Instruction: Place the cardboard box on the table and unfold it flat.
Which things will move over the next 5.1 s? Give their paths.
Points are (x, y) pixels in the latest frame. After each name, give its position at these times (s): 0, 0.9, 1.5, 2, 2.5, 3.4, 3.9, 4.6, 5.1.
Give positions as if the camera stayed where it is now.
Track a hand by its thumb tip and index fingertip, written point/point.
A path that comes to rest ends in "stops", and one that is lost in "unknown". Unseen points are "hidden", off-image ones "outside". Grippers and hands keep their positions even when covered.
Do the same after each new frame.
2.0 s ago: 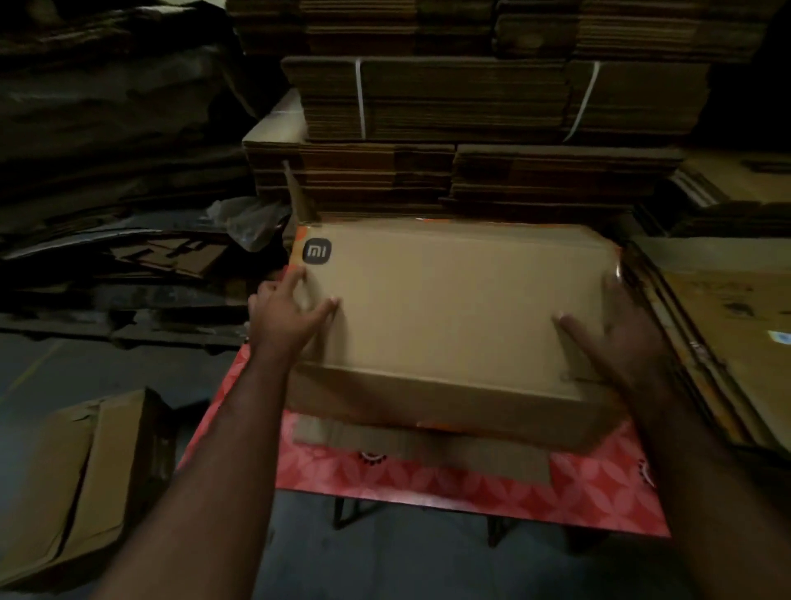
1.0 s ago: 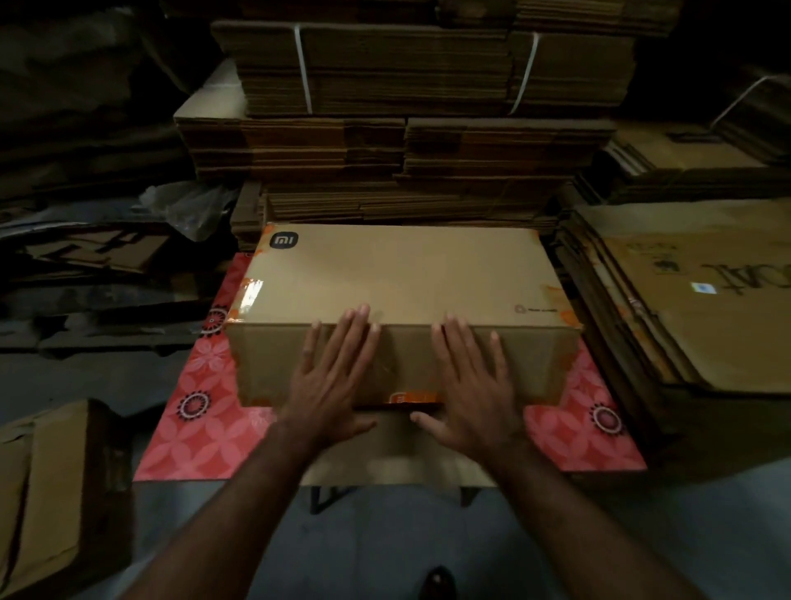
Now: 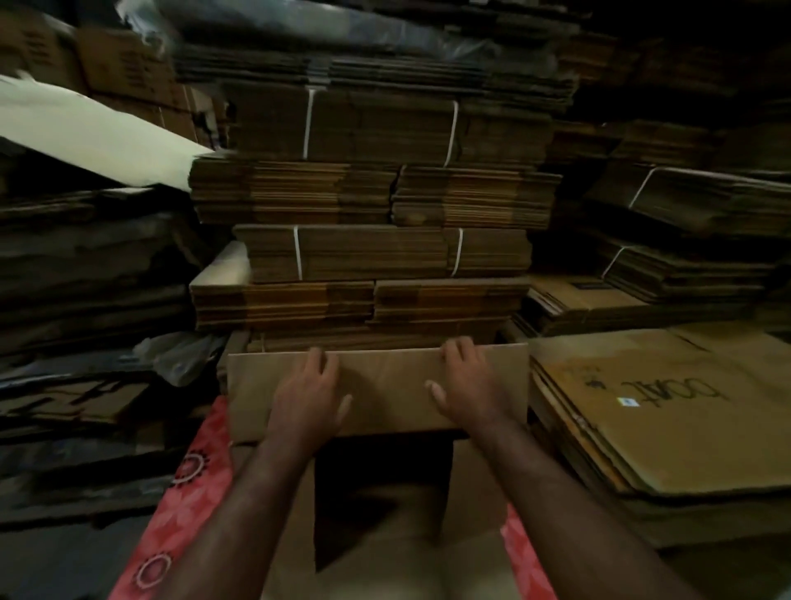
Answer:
tan Mi cardboard box with orange tape: (381, 458) (383, 457) (378, 449) (398, 449) (390, 452) (363, 449) (377, 450) (371, 466) (395, 454)
left hand: (350, 403)/(339, 360) (349, 445)/(356, 401) (346, 451)/(356, 410) (272, 500)/(258, 417) (271, 416)/(235, 430) (273, 403)/(245, 388) (427, 430)/(387, 429) (323, 422)/(314, 405) (364, 420)/(317, 405)
right hand: (426, 383)/(442, 347) (541, 481)/(513, 433) (393, 419)/(397, 394) (381, 412)/(386, 389) (379, 407)/(389, 383) (374, 410)/(395, 374) (410, 407)/(418, 380) (366, 436)/(378, 414) (495, 422)/(489, 427)

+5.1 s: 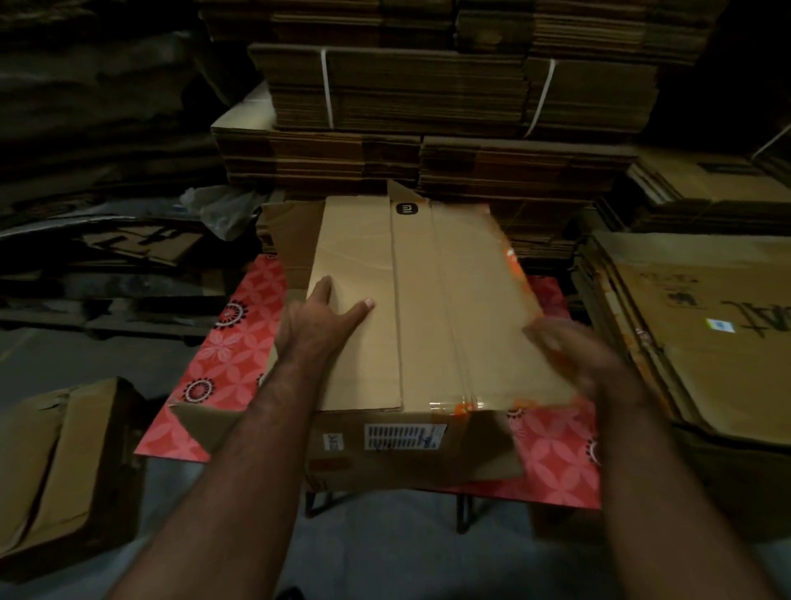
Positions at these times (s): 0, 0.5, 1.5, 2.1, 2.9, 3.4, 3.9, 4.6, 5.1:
tan Mi cardboard box with orange tape: (402, 340) (366, 344) (381, 360) (380, 350) (321, 349) (294, 384) (295, 393) (231, 405) (284, 377)
left hand: (370, 299)/(326, 276) (369, 292)/(349, 289) (375, 302)/(353, 288) (293, 265)/(287, 229) (345, 531)/(338, 386) (220, 529)/(265, 470) (249, 522)/(236, 555) (121, 521)/(118, 528) (103, 415)/(157, 417)
right hand: (527, 325)/(519, 329) (375, 330)/(372, 300) (509, 444)/(515, 472) (468, 284)/(488, 243) (347, 363)/(388, 323) (303, 460)/(327, 415) (336, 438)/(368, 410) (340, 418)/(341, 418) (307, 430)/(312, 428)

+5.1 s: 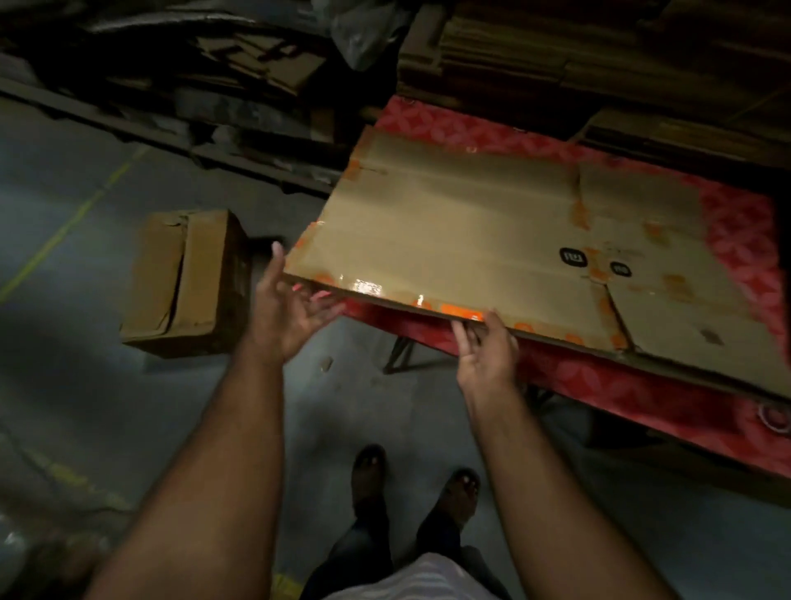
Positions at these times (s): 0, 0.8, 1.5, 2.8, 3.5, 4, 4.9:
tan Mi cardboard box with orange tape: (531, 254) (565, 236) outside outside outside stops
left hand: (287, 248)/(325, 261) (413, 242)/(400, 232) outside outside (709, 324)/(670, 303) (120, 357)/(123, 358) (125, 321)/(112, 329)
right hand: (475, 312)/(480, 311) (639, 325)/(642, 325) unknown

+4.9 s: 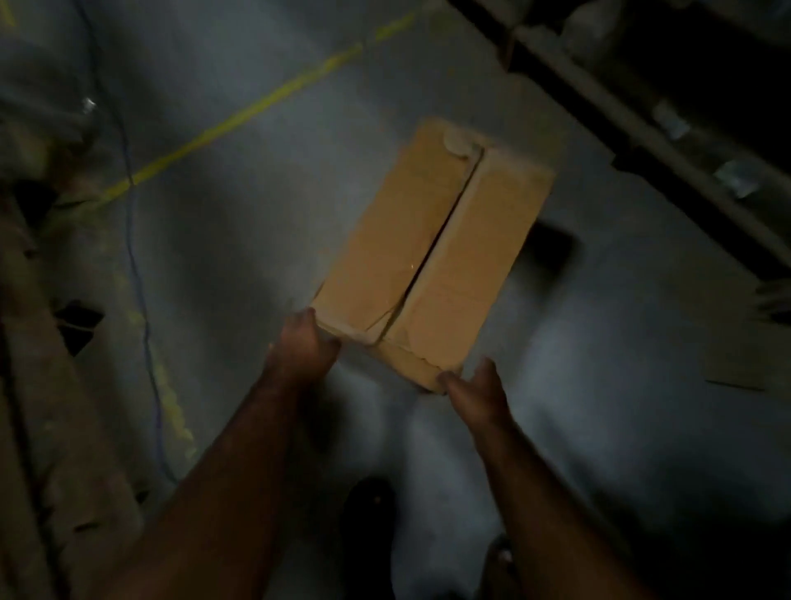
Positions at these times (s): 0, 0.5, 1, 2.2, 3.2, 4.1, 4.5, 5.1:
worn brown cardboard box with torn flaps: (433, 254) (443, 267) (479, 161) hidden hidden hidden hidden hidden
left hand: (342, 336)/(312, 323) (360, 307)/(340, 296) unknown
right hand: (438, 374)/(466, 366) (482, 358)/(511, 347) unknown

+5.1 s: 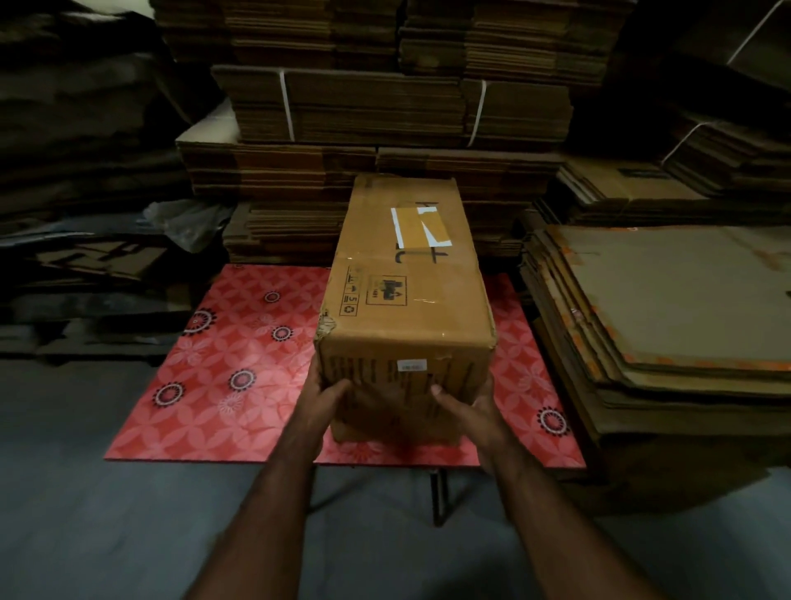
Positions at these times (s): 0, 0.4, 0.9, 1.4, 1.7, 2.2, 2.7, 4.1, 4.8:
worn brown cardboard box with torn flaps: (405, 309) (390, 307) (354, 320) (355, 306) (364, 308) (361, 298) (325, 280) (377, 314) (387, 308)
left hand: (348, 389)/(333, 341) (346, 398)/(340, 388) (343, 424)/(346, 426) (243, 361)/(243, 366) (307, 267)/(282, 274) (313, 264)/(279, 253) (333, 213)/(306, 202) (311, 307)/(270, 287) (316, 283)/(282, 280)
right hand: (434, 395)/(464, 356) (405, 347)/(433, 277) (335, 344)/(318, 295) (354, 330)/(348, 306) (400, 278)/(435, 258) (393, 264)/(421, 262) (359, 309)/(373, 303) (342, 315)/(357, 298) (347, 266)/(347, 255)

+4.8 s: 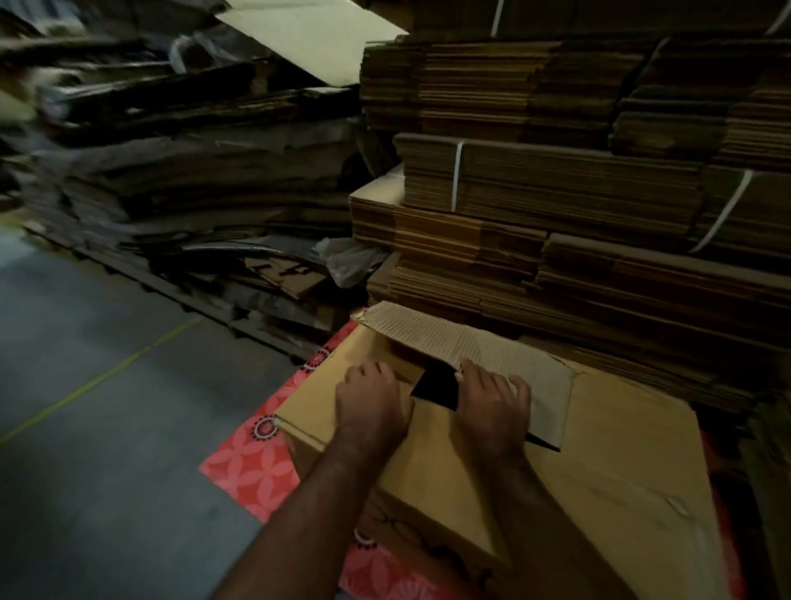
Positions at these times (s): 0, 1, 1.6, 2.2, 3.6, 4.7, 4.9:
worn brown cardboard box with torn flaps: (494, 458) (478, 441) (332, 453) (376, 456) (433, 478) (445, 463) (451, 475)
left hand: (416, 392)/(383, 373) (329, 347)/(336, 354) (253, 446)/(315, 443) (296, 463)/(301, 446) (459, 466)/(447, 422) (460, 447)/(456, 407) (457, 443)/(451, 437)
right hand: (461, 381)/(466, 366) (449, 392)/(457, 379) (367, 510)/(403, 476) (393, 500)/(442, 499) (601, 552)/(642, 497) (521, 373)/(535, 352) (483, 437)/(499, 400)

